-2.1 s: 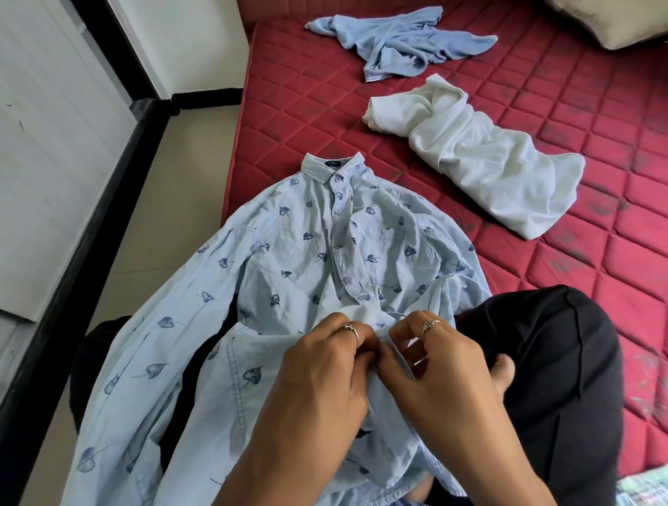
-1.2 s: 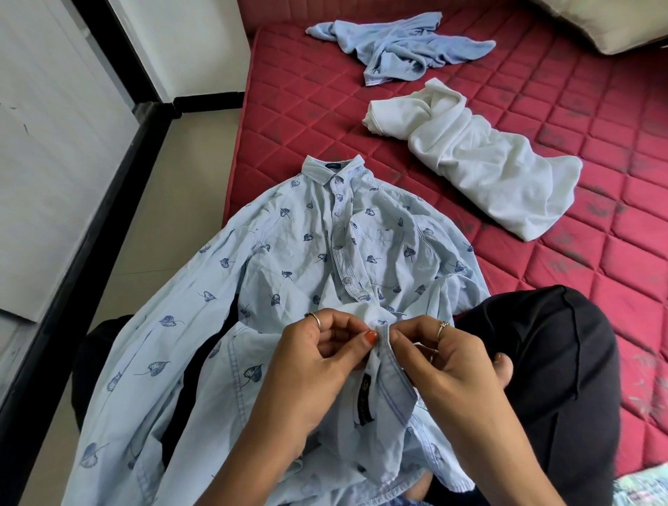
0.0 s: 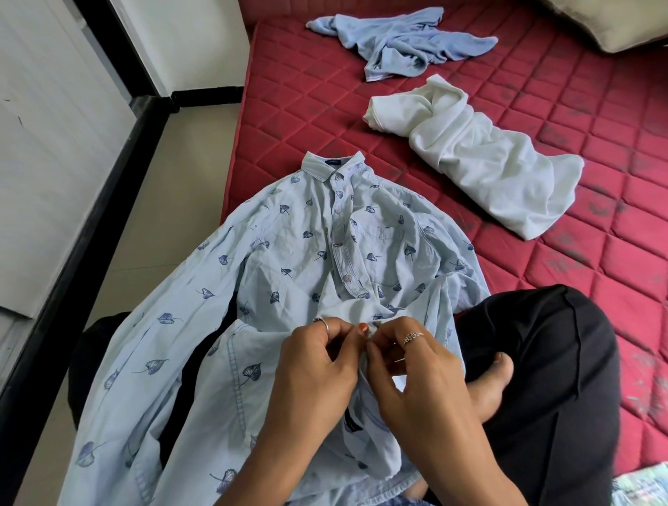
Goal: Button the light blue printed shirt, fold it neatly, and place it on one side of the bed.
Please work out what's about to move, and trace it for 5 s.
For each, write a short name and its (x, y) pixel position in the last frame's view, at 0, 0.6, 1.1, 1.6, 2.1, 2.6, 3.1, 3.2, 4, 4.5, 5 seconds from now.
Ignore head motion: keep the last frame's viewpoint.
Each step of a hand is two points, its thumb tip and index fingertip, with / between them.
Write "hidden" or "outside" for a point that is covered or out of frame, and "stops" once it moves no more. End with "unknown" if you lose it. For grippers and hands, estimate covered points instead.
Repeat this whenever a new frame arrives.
light blue leaf-print shirt: (334, 308) (334, 306) (335, 314) (338, 316) (340, 293) (337, 275) (339, 259) (337, 246) outside outside outside
left hand: (364, 321)/(375, 338) (363, 319)/(373, 335) (375, 394)/(367, 423) (323, 257)/(322, 291) (284, 198)/(273, 194) (267, 197)/(250, 205) (247, 173)/(246, 172) (227, 131)/(224, 137) unknown
right hand: (333, 393)/(363, 384) (369, 338)/(371, 344) (360, 390)/(393, 390) (377, 284)/(401, 306) (395, 204)/(405, 206) (393, 194)/(413, 185) (414, 164)/(414, 166) (435, 138)/(429, 142) unknown

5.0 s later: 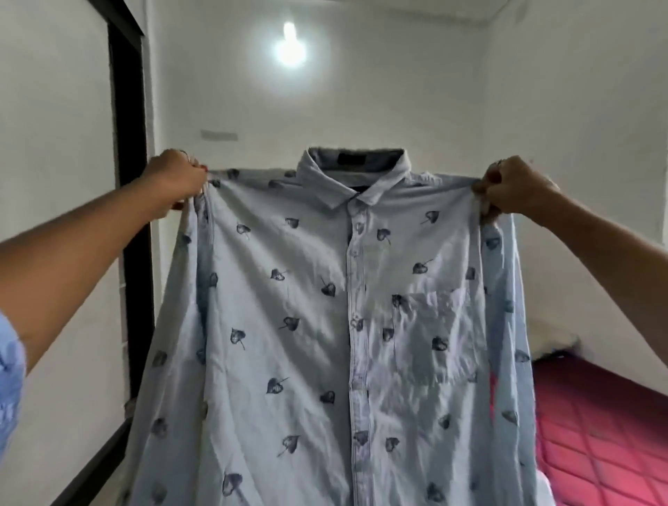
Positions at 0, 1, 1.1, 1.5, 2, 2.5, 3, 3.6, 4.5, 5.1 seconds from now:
light blue leaf-print shirt: (355, 381) (330, 367) (326, 369) (308, 365) (286, 356) (314, 330) (340, 199) (334, 474) outside outside
left hand: (204, 168)/(207, 181) (332, 215)/(326, 215) (318, 208)/(314, 207) (286, 198)/(288, 195) (173, 155)/(173, 158) (148, 50)/(128, 85) outside (229, 309)/(209, 321) (270, 420)/(265, 426) outside
right hand: (480, 192)/(485, 200) (327, 190)/(332, 187) (314, 178)/(330, 171) (320, 215)/(331, 220) (430, 204)/(430, 203) (515, 104)/(515, 96) outside (460, 288)/(454, 294) (401, 414)/(405, 413) (360, 461)/(360, 440)

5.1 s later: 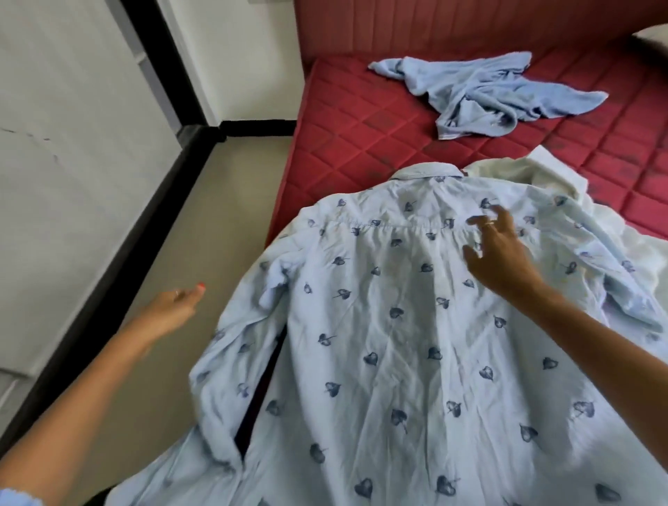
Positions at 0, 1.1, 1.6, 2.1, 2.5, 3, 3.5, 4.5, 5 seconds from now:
light blue leaf-print shirt: (428, 355) (429, 464) (426, 450) (428, 424) (435, 453) (445, 383) (418, 429) (378, 401) (382, 374)
left hand: (206, 285)/(199, 305) (6, 438)/(120, 444) (45, 488)/(76, 456) (136, 445)/(169, 471) outside/(0, 317) outside outside outside outside
right hand: (467, 250)/(471, 222) (32, 479)/(76, 407) (62, 450)/(103, 447) (127, 492)/(119, 458) (217, 405)/(208, 418) (257, 382)/(253, 386) (105, 350)/(130, 324) outside outside/(12, 313)

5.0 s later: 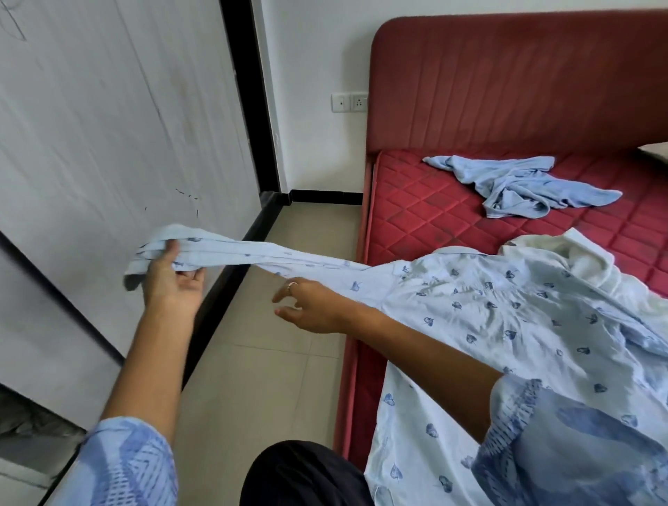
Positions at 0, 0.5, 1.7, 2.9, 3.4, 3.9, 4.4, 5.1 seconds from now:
light blue leaf-print shirt: (501, 349) (497, 354) (551, 425) (663, 445) (666, 457) outside (652, 496) hidden
left hand: (183, 239)/(181, 238) (167, 270)/(146, 270) (385, 472)/(376, 447) outside outside outside (511, 449)/(499, 458) unknown
right hand: (278, 308)/(275, 299) (325, 309)/(324, 312) (584, 111)/(582, 103) outside outside/(667, 180) outside/(570, 469) (595, 488)/(556, 453) unknown

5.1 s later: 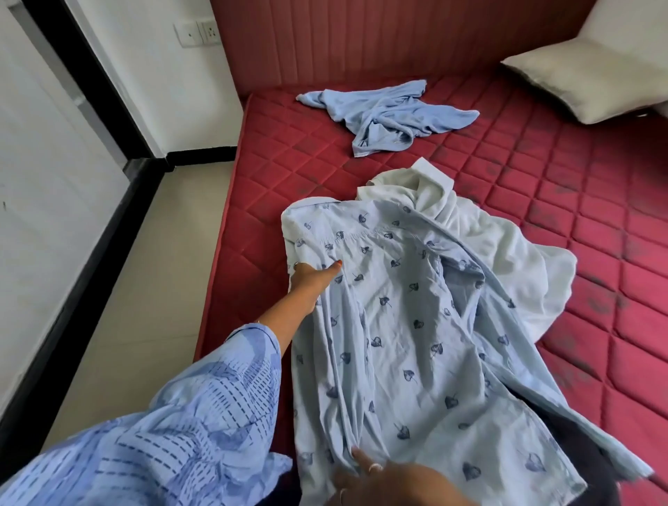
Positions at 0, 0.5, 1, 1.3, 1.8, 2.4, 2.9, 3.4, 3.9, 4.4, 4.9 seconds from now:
light blue leaf-print shirt: hidden hidden hidden (394, 365) (401, 374) (411, 399) (409, 432) (340, 383) (330, 379) (344, 374) (355, 417)

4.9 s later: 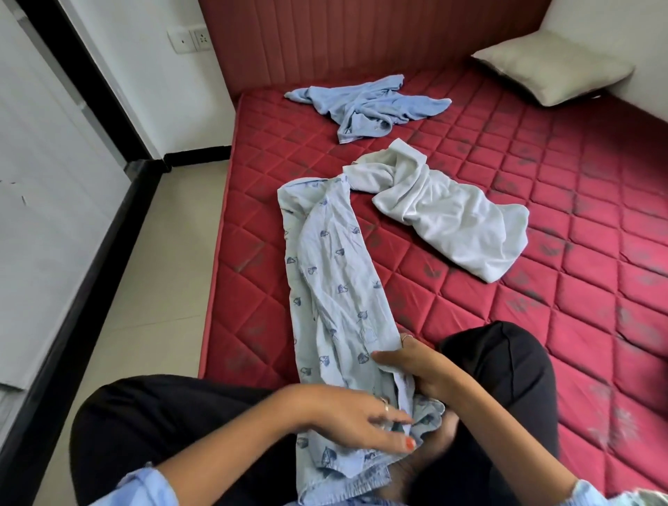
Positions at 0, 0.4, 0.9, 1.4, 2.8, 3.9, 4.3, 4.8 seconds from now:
light blue leaf-print shirt: (342, 318) (341, 322) (341, 324) (336, 272) (331, 280) (321, 255) (398, 256) (661, 421)
left hand: (414, 436)/(415, 406) (336, 379)/(323, 403) (330, 430)/(300, 377) (291, 249)/(302, 256) (308, 300)/(318, 315) (263, 221)/(273, 232) (332, 237)/(331, 230) (523, 303)/(526, 300)
right hand: (363, 362)/(367, 353) (359, 383)/(391, 335) (380, 408)/(401, 345) (398, 232)/(368, 257) (343, 262)/(352, 263) (322, 254)/(330, 249) (438, 231)/(427, 228) outside

